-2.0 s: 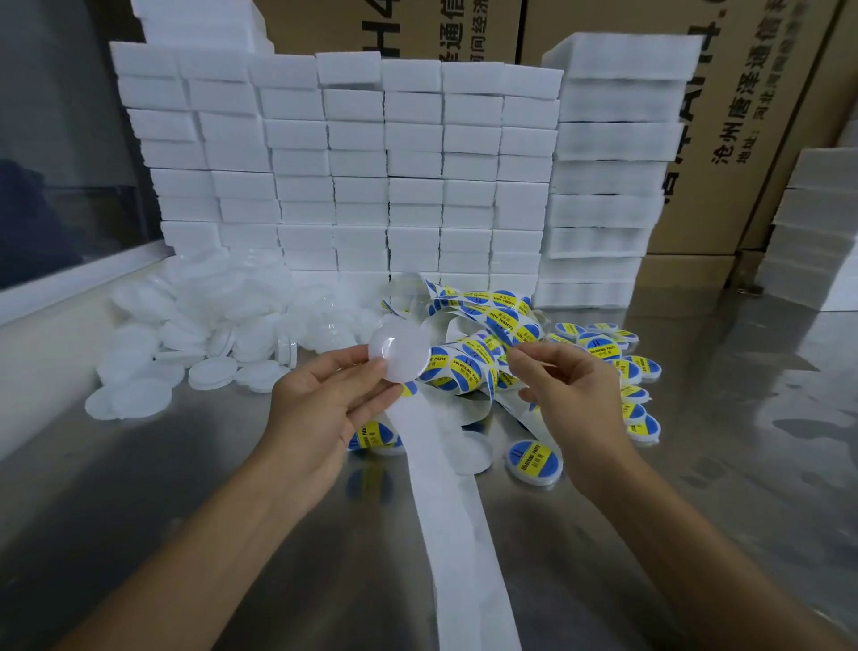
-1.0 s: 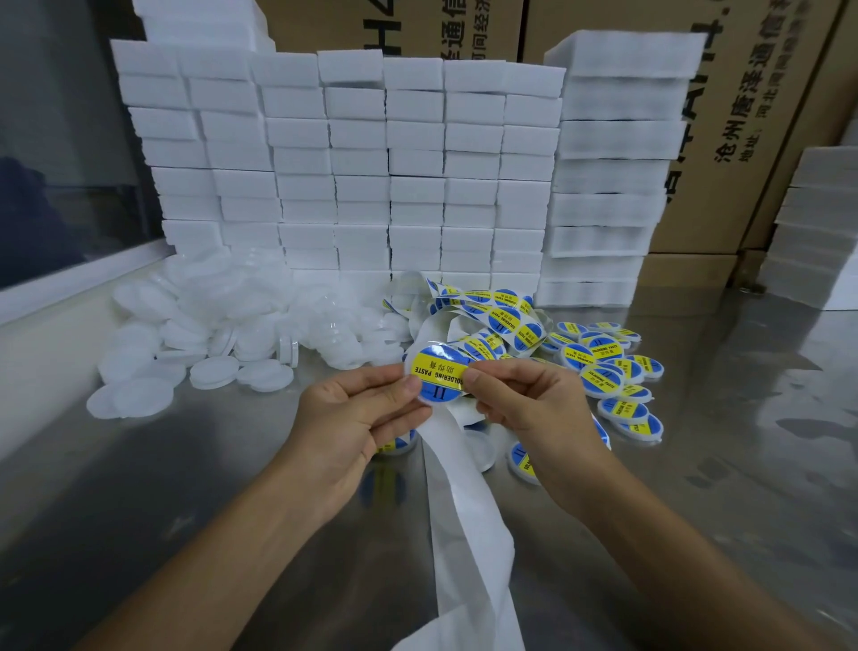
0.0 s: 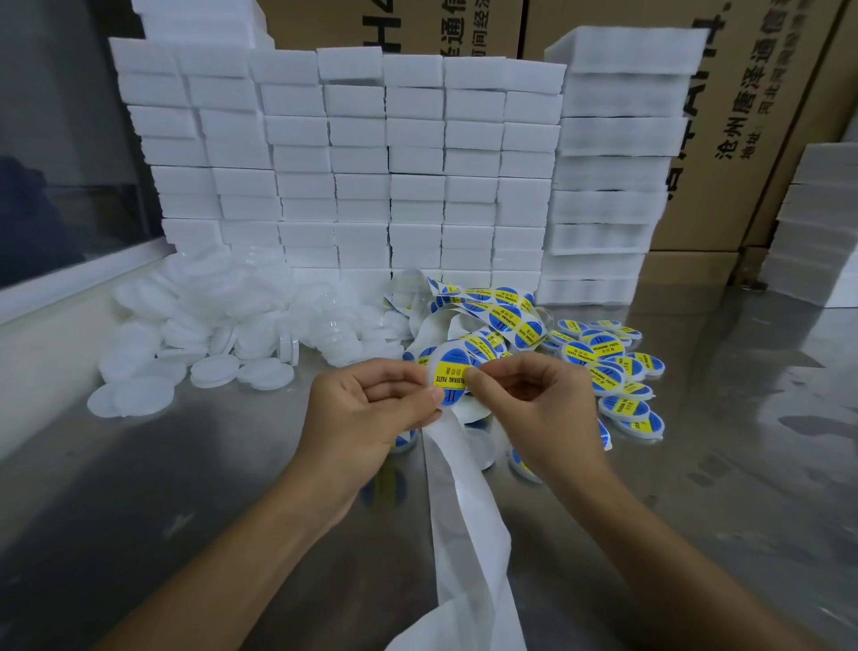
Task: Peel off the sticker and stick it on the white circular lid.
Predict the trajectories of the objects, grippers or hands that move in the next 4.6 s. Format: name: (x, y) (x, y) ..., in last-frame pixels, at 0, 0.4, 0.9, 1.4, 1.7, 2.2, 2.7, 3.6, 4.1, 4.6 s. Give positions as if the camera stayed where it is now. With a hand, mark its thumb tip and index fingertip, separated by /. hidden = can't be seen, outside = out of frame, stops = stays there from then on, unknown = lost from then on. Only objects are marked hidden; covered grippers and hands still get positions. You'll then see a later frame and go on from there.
white circular lid: (446, 375) (452, 365) (467, 390) (459, 391) (446, 391) (442, 400) (447, 382) (562, 378) (613, 376) (613, 376)
round blue and yellow sticker: (450, 375) (454, 365) (469, 390) (460, 391) (446, 391) (442, 400) (447, 382) (562, 377) (613, 374) (613, 374)
long white sticker backing strip: (452, 454) (451, 454) (454, 466) (452, 462) (451, 461) (450, 465) (452, 469) (416, 427) (430, 418) (447, 423)
round blue and yellow sticker: hidden hidden hidden hidden hidden hidden hidden (405, 380) (428, 362) (460, 374)
left hand: (440, 397)/(430, 378) (442, 388)/(447, 353) (455, 396)/(459, 358) (439, 394)/(450, 366) (418, 377)/(434, 373) (423, 371)/(435, 377) (428, 376)/(429, 378) (423, 435)/(417, 390) (442, 441)/(441, 359) (457, 461)/(459, 358)
right hand: (467, 372)/(475, 372) (455, 370)/(462, 349) (472, 360)/(487, 391) (467, 368)/(482, 381) (439, 403)/(460, 380) (453, 385)/(457, 380) (429, 417)/(453, 344) (603, 388)/(614, 382) (501, 370)/(506, 349) (477, 384)/(466, 330)

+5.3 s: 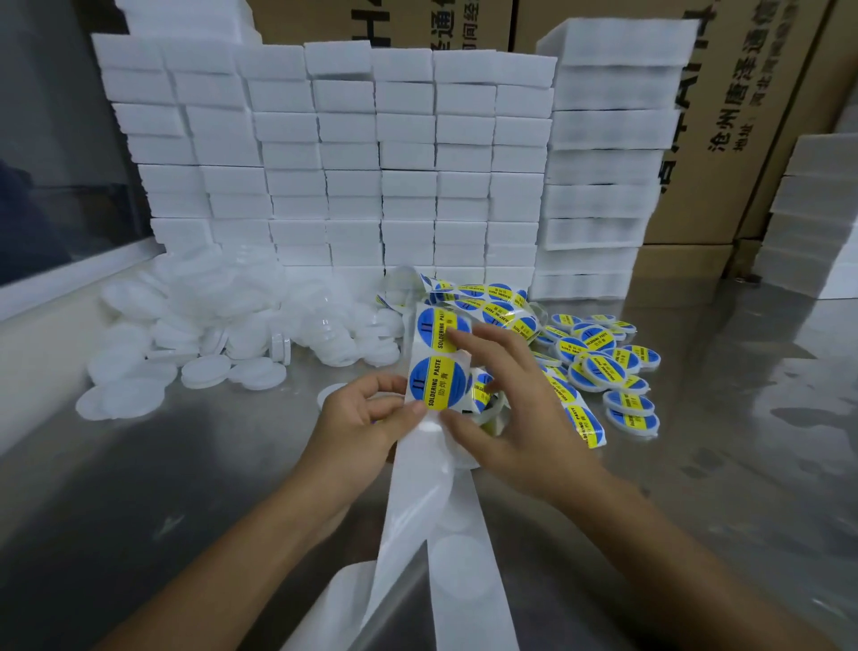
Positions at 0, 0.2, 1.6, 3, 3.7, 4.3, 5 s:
long white sticker backing strip: (426, 436) (420, 435) (429, 451) (384, 439) stops
white circular lid: (337, 397) (337, 397) (337, 397) (340, 397) (319, 405) (309, 403) (342, 364)
round blue and yellow sticker: (437, 381) (426, 375) (423, 384) (503, 332) (488, 344) (487, 353) (492, 344)
left hand: (423, 405)/(421, 387) (417, 396)/(423, 390) (432, 401)/(429, 419) (343, 416)/(367, 390) (324, 401)/(316, 401) (285, 388)/(308, 379) (324, 363)/(321, 331)
right hand: (445, 411)/(448, 330) (444, 395)/(446, 371) (442, 395)/(448, 402) (517, 347)/(508, 352) (506, 358)/(508, 343) (503, 355)/(508, 346) (494, 357)/(501, 346)

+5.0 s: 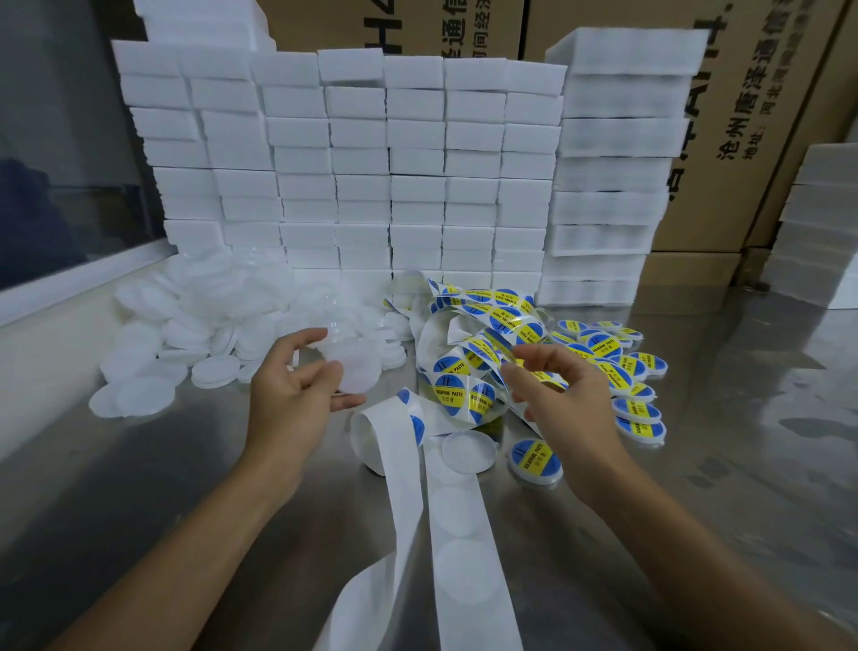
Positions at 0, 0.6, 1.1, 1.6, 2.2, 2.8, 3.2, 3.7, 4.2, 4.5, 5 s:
white circular lid: (351, 366) (433, 372) (428, 368) (421, 367) (434, 373) (437, 375) (438, 376) (444, 376) (449, 372) (455, 381) (455, 388)
round blue and yellow sticker: (500, 349) (495, 305) (496, 306) (494, 329) (447, 369) (442, 376) (442, 378) (448, 377) (450, 371) (457, 381) (456, 388)
left hand: (333, 366)/(331, 334) (407, 368)/(410, 351) (404, 376)/(406, 358) (403, 380)/(396, 361) (414, 385)/(408, 367) (419, 389)/(410, 373) (425, 392)/(412, 375) (434, 398)/(425, 380) (428, 393)/(429, 365) (438, 400)/(441, 367) (446, 401)/(451, 361)
right hand: (502, 363)/(508, 351) (460, 376)/(498, 318) (473, 361)/(503, 321) (510, 340)/(511, 337) (471, 371)/(468, 367) (466, 378)/(466, 378) (466, 381)/(468, 377) (465, 378)/(472, 372) (443, 389)/(460, 351) (473, 365)/(471, 375) (466, 367)/(474, 385)

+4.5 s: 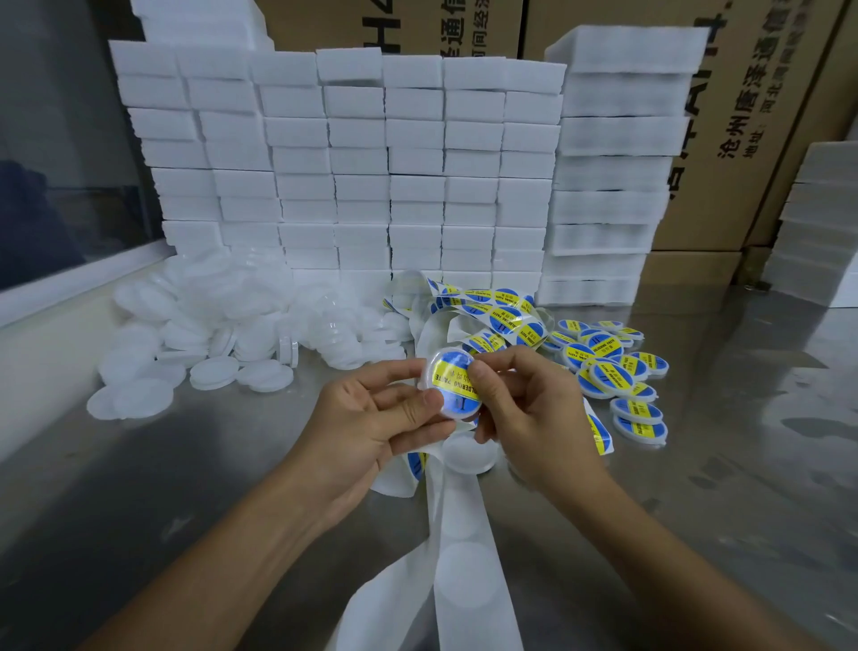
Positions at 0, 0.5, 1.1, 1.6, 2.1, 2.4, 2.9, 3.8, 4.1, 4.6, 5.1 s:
long white sticker backing strip: (398, 472) (398, 472) (398, 472) (398, 472) (398, 472) (398, 472) (394, 452) (382, 432) (392, 433) (399, 447) (412, 445)
white circular lid: (454, 383) (454, 390) (447, 390) (442, 396) (446, 391) (514, 365) (606, 376) (600, 372) stops
round blue and yellow sticker: (456, 383) (456, 390) (448, 390) (443, 396) (446, 391) (514, 363) (606, 374) (600, 371) stops
round blue and yellow sticker: hidden hidden hidden hidden hidden hidden hidden (457, 387) (474, 387) (427, 394) (434, 397)
left hand: (437, 401)/(440, 368) (446, 403)/(451, 362) (428, 394)/(439, 364) (418, 390)/(438, 368) (423, 389)/(421, 376) (395, 365)/(397, 377) (398, 410)/(385, 414) (392, 387)/(403, 376) (402, 385)/(407, 378) (433, 410)/(415, 380) (442, 417)/(429, 387)
right hand: (472, 366)/(471, 376) (466, 368)/(473, 386) (462, 376)/(479, 388) (463, 377)/(480, 407) (434, 421)/(446, 371) (501, 382)/(513, 357) (603, 382)/(615, 385) (448, 398)/(472, 362) (483, 369)/(491, 358) (450, 397)/(445, 384) (451, 398)/(447, 394)

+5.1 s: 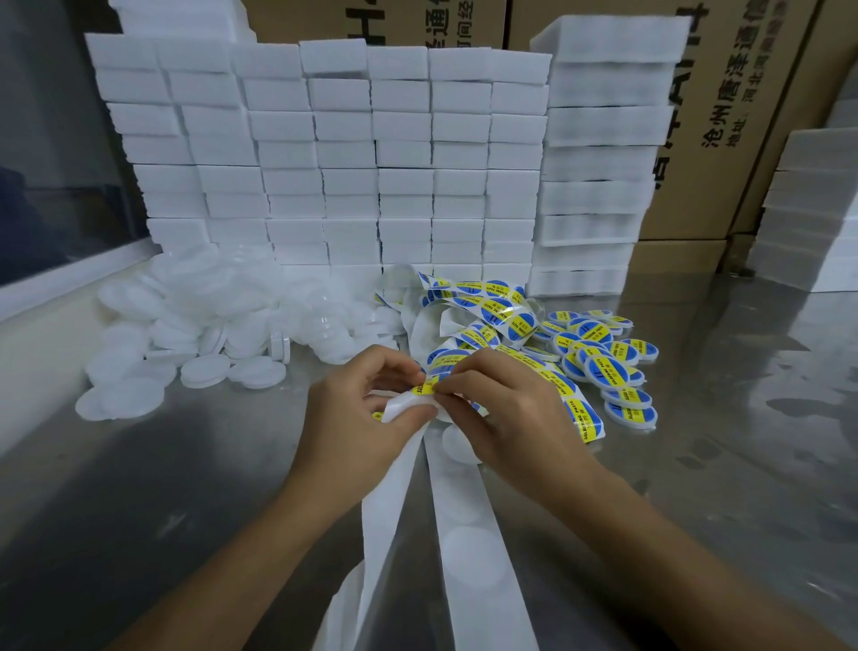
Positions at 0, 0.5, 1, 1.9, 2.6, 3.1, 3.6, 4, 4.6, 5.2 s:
long white sticker backing strip: (406, 427) (408, 407) (406, 461) stops
white circular lid: (263, 375) (263, 375) (263, 375) (272, 395) (322, 371) (424, 372) (440, 365) (424, 360) (413, 359) (427, 367)
round blue and yellow sticker: (428, 387) (455, 362) (494, 351) (480, 348) (477, 347) (447, 338) (458, 335) (473, 344) (477, 338) (432, 366)
left hand: (436, 406)/(422, 376) (422, 416)/(393, 390) (319, 377)/(304, 394) (299, 394)/(275, 392) (343, 378)/(311, 361) (445, 395)/(409, 365) (417, 388)/(420, 364) (403, 382)/(408, 363) (395, 380)/(399, 364) (412, 382)/(416, 367)
right hand: (444, 387)/(441, 384) (478, 361)/(473, 368) (495, 350)/(494, 344) (499, 341)/(498, 340) (485, 362)/(486, 357) (442, 380)/(447, 381) (460, 366)/(459, 369) (492, 344)/(497, 316) (485, 350)/(482, 349) (457, 370)/(455, 360)

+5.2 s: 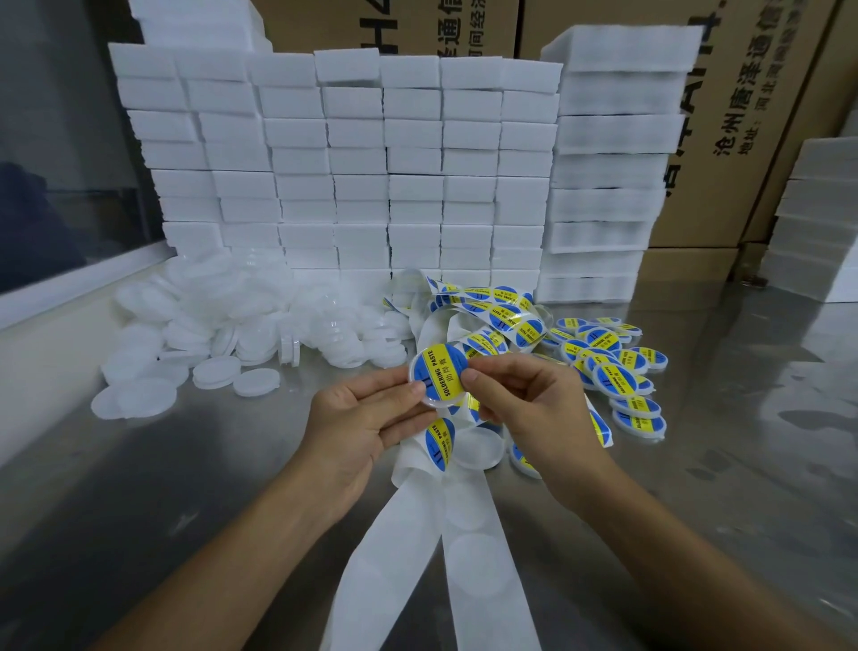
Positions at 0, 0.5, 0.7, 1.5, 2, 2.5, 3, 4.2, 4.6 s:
white circular lid: (437, 373) (436, 374) (437, 374) (444, 378) (446, 365) (456, 371) (462, 377) (450, 383) (454, 387)
round blue and yellow sticker: (441, 372) (440, 373) (440, 374) (448, 380) (447, 365) (456, 371) (463, 377) (450, 383) (454, 387)
left hand: (421, 387)/(424, 372) (422, 388)/(426, 378) (422, 387)/(421, 375) (439, 401)/(433, 385) (422, 379)/(421, 352) (433, 390)/(440, 354) (441, 400)/(442, 360) (427, 397)/(448, 359) (426, 396)/(441, 366)
right hand: (465, 376)/(463, 366) (462, 379)/(463, 369) (464, 379)/(463, 371) (466, 379)/(452, 373) (460, 375)/(467, 334) (453, 374)/(474, 345) (444, 393)/(471, 356) (465, 382)/(480, 372) (464, 387)/(469, 372)

